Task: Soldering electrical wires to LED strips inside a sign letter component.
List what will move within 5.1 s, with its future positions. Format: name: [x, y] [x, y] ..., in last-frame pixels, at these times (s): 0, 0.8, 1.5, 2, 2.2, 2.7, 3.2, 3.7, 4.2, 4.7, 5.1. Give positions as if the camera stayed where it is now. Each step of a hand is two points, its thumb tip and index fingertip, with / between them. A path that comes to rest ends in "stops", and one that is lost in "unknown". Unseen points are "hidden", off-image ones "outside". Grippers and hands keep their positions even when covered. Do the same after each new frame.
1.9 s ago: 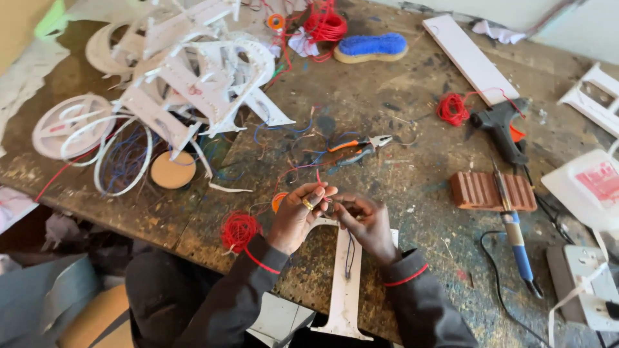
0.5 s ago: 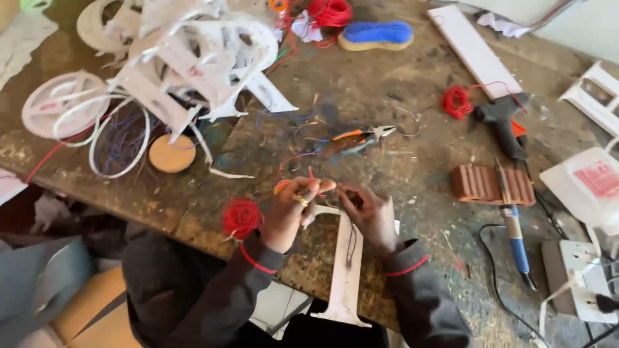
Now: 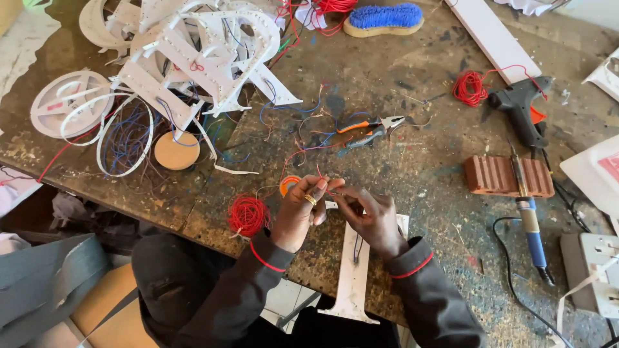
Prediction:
left hand: [323, 182]/[329, 182] [329, 187]/[325, 183] [325, 186]/[324, 183] [320, 181]/[323, 176] [324, 182]/[326, 175] [328, 184]/[330, 177] [322, 181]/[330, 178] [337, 198]/[342, 186] [337, 198]/[337, 190] [330, 198]/[328, 188] [330, 197]/[326, 188]
right hand: [338, 195]/[338, 190] [337, 196]/[337, 195] [337, 191]/[330, 199] [339, 191]/[336, 196] [342, 187]/[338, 188] [337, 191]/[338, 187] [339, 195]/[338, 198] [350, 186]/[348, 178] [348, 187]/[344, 187] [355, 183]/[350, 182] [340, 191]/[338, 183]

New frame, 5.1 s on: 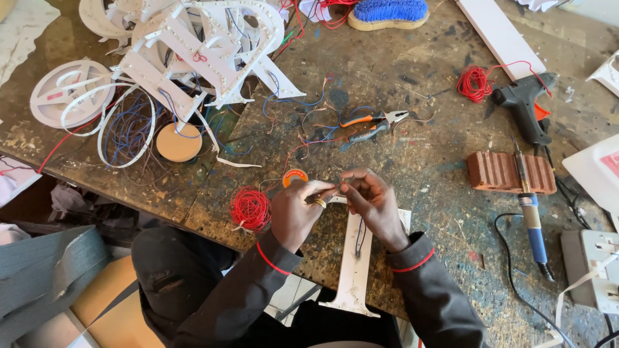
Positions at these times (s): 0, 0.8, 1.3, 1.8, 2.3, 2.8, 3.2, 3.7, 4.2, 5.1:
blue-handled soldering iron: [530, 210] [530, 210] [530, 210] [530, 210] [545, 227] [467, 161] [454, 164] [454, 163] [451, 164] [427, 165]
left hand: [333, 192]/[330, 182] [334, 192]/[330, 188] [326, 192]/[320, 187] [334, 231]/[331, 230] [325, 232]/[330, 239] [341, 224]/[351, 217] [348, 223]/[360, 218] [332, 227]/[338, 223] [316, 206]/[321, 208] [268, 177]/[270, 173]
right hand: [343, 186]/[342, 178] [342, 187]/[342, 187] [365, 175]/[361, 177] [521, 218]/[512, 218] [565, 242]/[543, 236] [494, 155]/[465, 159] [482, 156]/[450, 164] [483, 158]/[451, 161] [481, 159]/[447, 160] [449, 159]/[424, 161]

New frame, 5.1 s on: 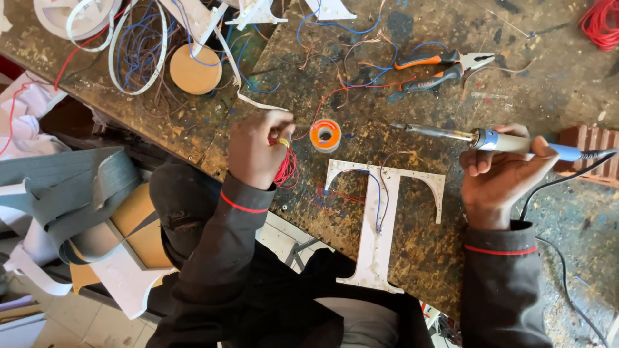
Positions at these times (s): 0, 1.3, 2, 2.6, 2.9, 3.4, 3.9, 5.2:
blue-handled soldering iron: [500, 142] [487, 164] [475, 168] [480, 167] stops
orange spool of solder wire: [325, 135] [344, 119] stops
left hand: [289, 129]/[292, 124] [350, 162]/[356, 159] [359, 159]/[354, 160] [358, 160]/[356, 159] [348, 162]/[357, 160] [356, 163]/[357, 161] [350, 164]/[360, 161] [351, 165]/[360, 162]
right hand: [537, 138]/[498, 135] [504, 149]/[490, 165] [487, 152]/[478, 168] [496, 151]/[485, 165] [493, 149]/[483, 165] [487, 148]/[476, 165] [491, 147]/[477, 164] [496, 148]/[484, 162]

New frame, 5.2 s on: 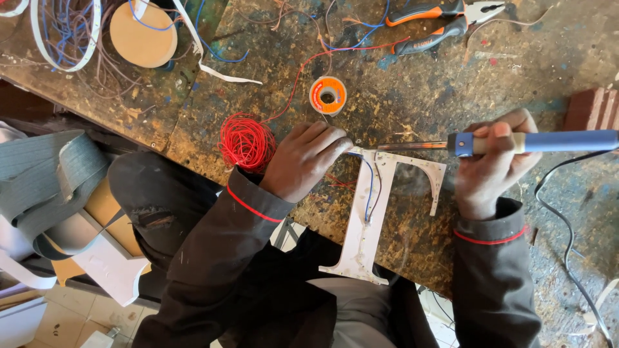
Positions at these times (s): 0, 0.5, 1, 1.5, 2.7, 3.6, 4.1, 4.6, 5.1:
blue-handled soldering iron: [484, 144] [479, 144] [482, 144] [480, 143] [480, 146] [502, 138] [532, 130] [509, 130] [489, 136]
orange spool of solder wire: [328, 96] [327, 96] [327, 96] [326, 97] [329, 99] [307, 71] stops
left hand: [338, 147]/[348, 144] [339, 147]/[348, 144] [338, 148]/[349, 144] [338, 150]/[348, 144] [343, 151]/[349, 147] [324, 128]/[324, 124] [351, 188]/[345, 187] [336, 149]/[349, 138] [350, 148]/[352, 145]
right hand: [504, 126]/[488, 140] [496, 125]/[479, 143] [500, 128]/[485, 141] [495, 125]/[478, 143] [495, 126]/[479, 145] [527, 124]/[501, 136] [561, 119]/[525, 123] [538, 111]/[513, 126] [513, 119]/[491, 138]

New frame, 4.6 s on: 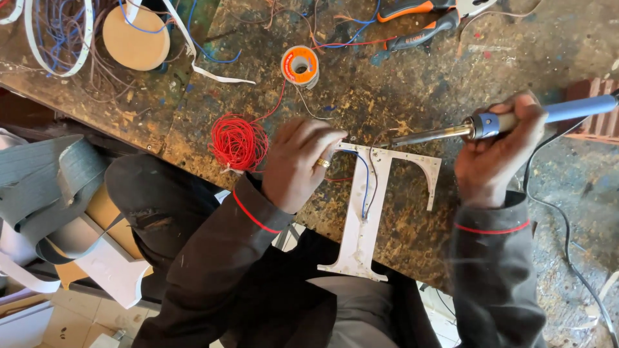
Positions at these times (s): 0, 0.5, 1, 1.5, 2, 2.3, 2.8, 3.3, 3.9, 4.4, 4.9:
blue-handled soldering iron: [503, 122] [483, 129] [480, 133] [475, 143] [473, 143] [470, 143] [471, 141] [470, 142] [470, 141] [513, 134] [516, 132]
left hand: [330, 145]/[342, 134] [344, 144]/[345, 141] [327, 137]/[328, 135] [339, 146]/[341, 145] [348, 150]/[342, 142] [348, 149]/[343, 142] [347, 149]/[342, 142] [347, 149]/[343, 141] [347, 150]/[344, 142] [343, 153]/[351, 136] [344, 153]/[351, 136]
right hand: [531, 102]/[507, 118] [506, 110]/[485, 131] [502, 114]/[480, 135] [495, 123]/[476, 141] [498, 120]/[475, 138] [495, 120]/[474, 138] [498, 119]/[475, 136] [496, 119]/[472, 135] [494, 117]/[472, 134] [548, 119]/[514, 135] [551, 119]/[524, 133]

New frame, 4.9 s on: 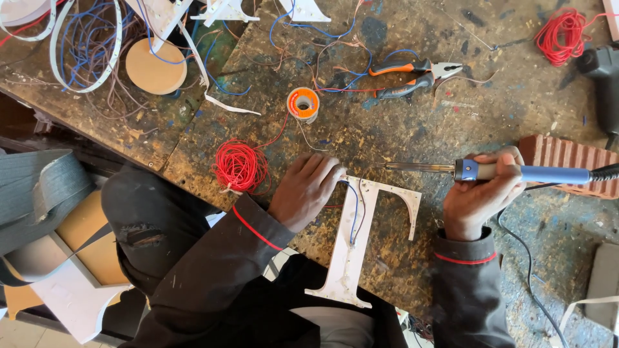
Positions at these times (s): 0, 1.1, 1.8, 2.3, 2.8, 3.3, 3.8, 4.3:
blue-handled soldering iron: [483, 171] [480, 170] [481, 169] [482, 170] [486, 170] [474, 145] [405, 152] [403, 152]
left hand: [336, 182]/[344, 167] [335, 182]/[344, 167] [336, 183]/[345, 166] [337, 183]/[344, 166] [345, 189]/[330, 153] [333, 171]/[331, 161] [343, 176]/[352, 162] [343, 177]/[344, 171]
right hand: [508, 161]/[489, 172] [506, 158]/[482, 171] [508, 158]/[483, 171] [508, 160]/[483, 173] [511, 159]/[485, 167] [483, 152]/[479, 131] [378, 177]/[391, 171] [376, 176]/[389, 168]

